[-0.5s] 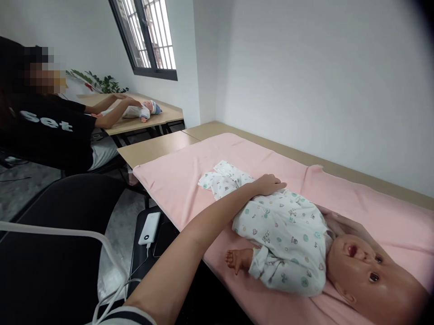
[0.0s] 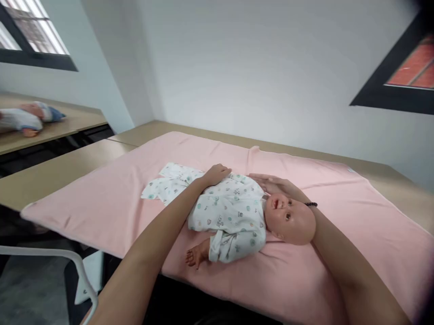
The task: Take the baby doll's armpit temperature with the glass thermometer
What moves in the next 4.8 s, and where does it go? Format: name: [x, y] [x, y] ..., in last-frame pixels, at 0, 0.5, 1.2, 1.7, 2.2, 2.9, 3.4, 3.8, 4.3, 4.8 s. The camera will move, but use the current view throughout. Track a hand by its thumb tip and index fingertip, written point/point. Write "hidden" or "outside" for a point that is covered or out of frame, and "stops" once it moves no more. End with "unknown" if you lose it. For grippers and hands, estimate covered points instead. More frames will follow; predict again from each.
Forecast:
white patterned baby shirt: [229, 213] [229, 213] [235, 223] [233, 220] [231, 220] [229, 216] [228, 217] [228, 218] [226, 216] [226, 216]
left hand: [231, 169]/[224, 178] [235, 172]/[236, 167] [255, 202]/[252, 199] [253, 197]/[256, 198] [249, 196]/[255, 200] [234, 200]/[234, 198] [231, 200]/[231, 199] [231, 198]/[230, 197] [228, 200]/[226, 197] [216, 200]/[218, 197]
right hand: [263, 181]/[248, 179] [262, 209]/[261, 207] [269, 203]/[277, 201] [265, 200]/[266, 200] [261, 196]/[259, 195] [266, 197]/[259, 195] [246, 203]/[238, 204] [243, 203]/[240, 207] [241, 206]/[238, 210] [240, 205]/[235, 209]

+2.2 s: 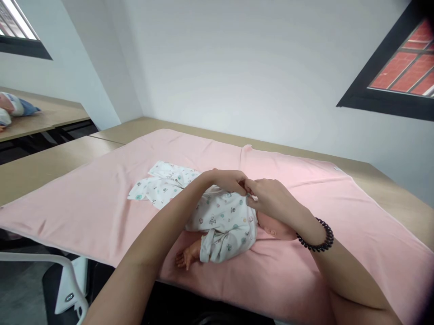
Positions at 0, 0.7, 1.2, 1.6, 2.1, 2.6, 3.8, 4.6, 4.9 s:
white patterned baby shirt: [222, 219] [220, 215] [219, 217] [220, 218] [217, 216] [217, 215] [215, 215] [215, 214] [219, 215]
left hand: [241, 195]/[247, 199] [226, 199]/[226, 197] [223, 199]/[223, 198] [222, 197]/[222, 196] [219, 199]/[217, 197] [207, 200]/[210, 196] [207, 193]/[209, 193] [204, 203]/[211, 191] [208, 191]/[209, 186]
right hand: [253, 195]/[251, 194] [258, 195]/[250, 194] [238, 202]/[230, 203] [235, 202]/[232, 206] [233, 204]/[230, 209] [232, 204]/[227, 208] [213, 197]/[211, 197] [215, 229]/[212, 222] [244, 201]/[239, 193]

